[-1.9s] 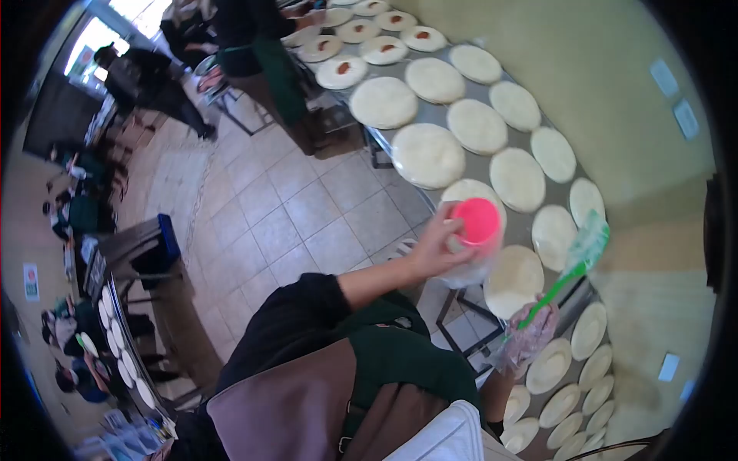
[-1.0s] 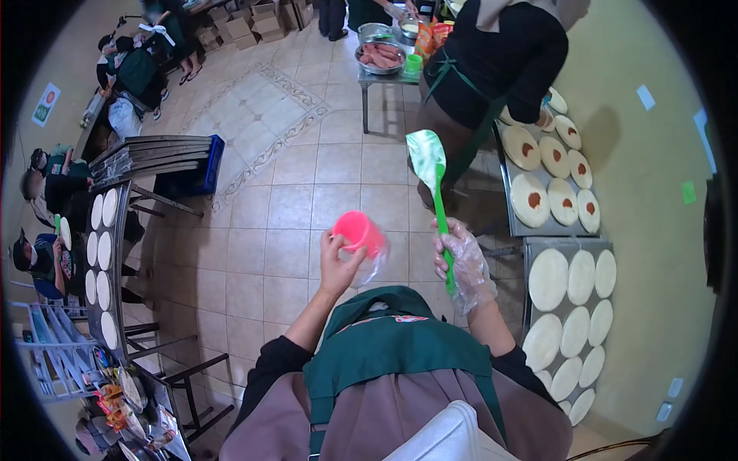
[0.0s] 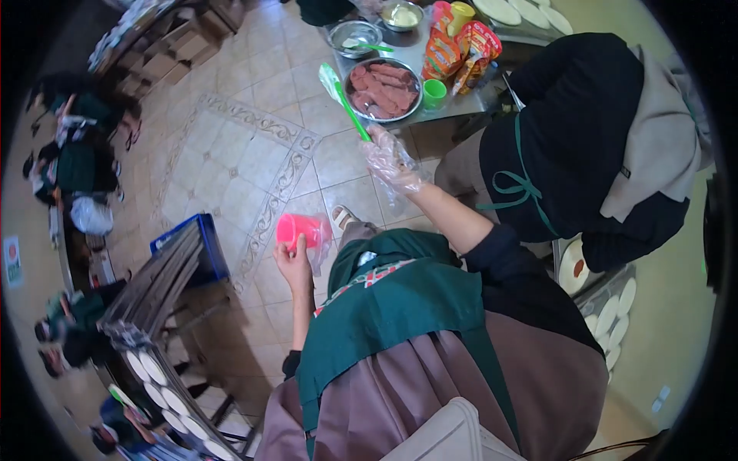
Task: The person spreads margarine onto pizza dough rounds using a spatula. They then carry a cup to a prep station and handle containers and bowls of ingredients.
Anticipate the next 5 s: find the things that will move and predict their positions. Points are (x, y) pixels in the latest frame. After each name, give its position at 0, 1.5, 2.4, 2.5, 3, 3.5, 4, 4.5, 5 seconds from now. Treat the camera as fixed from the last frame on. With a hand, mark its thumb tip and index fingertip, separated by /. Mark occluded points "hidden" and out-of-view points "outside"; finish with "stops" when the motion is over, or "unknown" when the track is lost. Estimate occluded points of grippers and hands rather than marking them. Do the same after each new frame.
pink plastic cup with clear wrap: (300, 232) (299, 44) (320, 40) (340, 48) (386, 79) (466, 124) (456, 104) (459, 90) (459, 90)
green spatula: (346, 104) (357, 48) stops
left hand: (301, 235)/(299, 242) (295, 46)/(290, 45) (314, 43)/(315, 37) (330, 53)/(335, 45) (375, 64)/(392, 50) (387, 48)/(394, 43) (385, 53)/(393, 47) (401, 41)/(403, 42) outside
right hand: (362, 146)/(362, 140) (353, 56)/(358, 59) (361, 71)/(362, 71) (367, 51)/(363, 58) (385, 101)/(389, 96) (462, 129)/(474, 129) (450, 109)/(456, 115) (463, 107)/(462, 117) (421, 149)/(424, 153)

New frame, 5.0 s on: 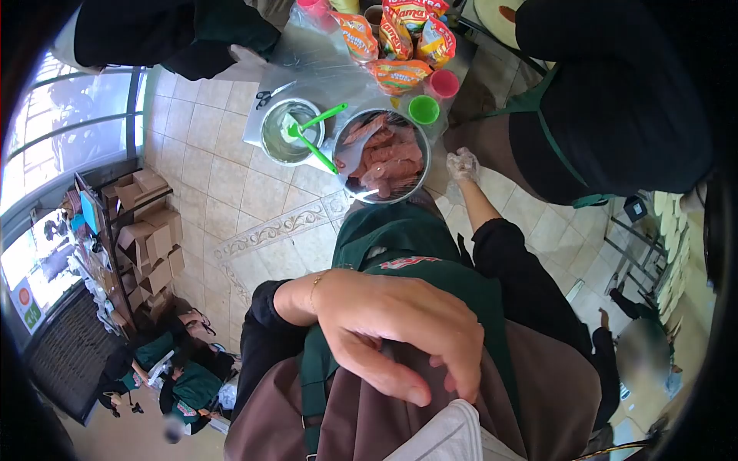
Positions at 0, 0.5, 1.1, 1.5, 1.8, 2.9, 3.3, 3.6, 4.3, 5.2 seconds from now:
left hand: (417, 405)/(455, 397) outside outside (398, 401)/(402, 389) (398, 265)/(385, 258) (469, 202)/(463, 214) (462, 69)/(457, 70) (458, 49)/(438, 50) (457, 52)/(440, 54) (467, 127)/(456, 139)
right hand: (449, 153)/(452, 152) (426, 229)/(433, 227) (432, 279)/(434, 275) (438, 284)/(444, 281) (468, 291)/(472, 288) (505, 283)/(503, 285) (526, 265)/(526, 262) (540, 240)/(539, 235) (551, 212)/(552, 213) outside

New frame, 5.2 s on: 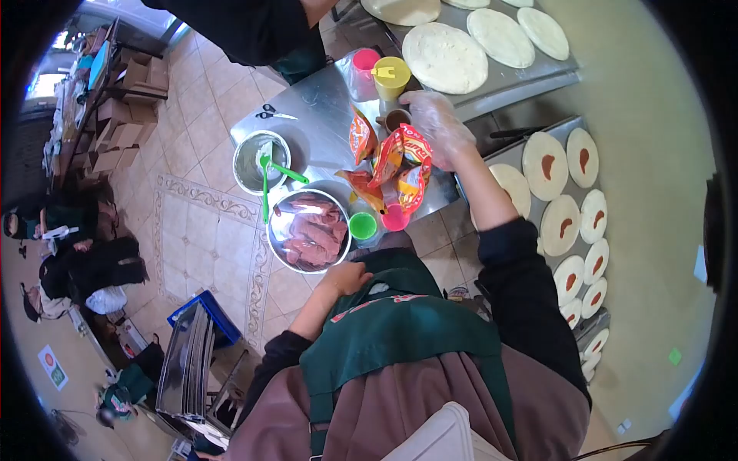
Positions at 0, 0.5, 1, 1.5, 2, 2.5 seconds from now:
brown cup: (397, 121) (387, 118) (388, 124) (385, 123) (379, 114) (380, 110)
left hand: (371, 276)/(359, 275) (348, 308)/(348, 319) (350, 324)/(356, 332) (344, 337)/(353, 344) (337, 342)/(342, 338) (333, 344)/(334, 335)
right hand: (415, 111)/(410, 101) (392, 127)/(391, 121) (392, 140)/(389, 122) (377, 123)/(385, 121) (387, 124)/(385, 111) (389, 121)/(375, 101)

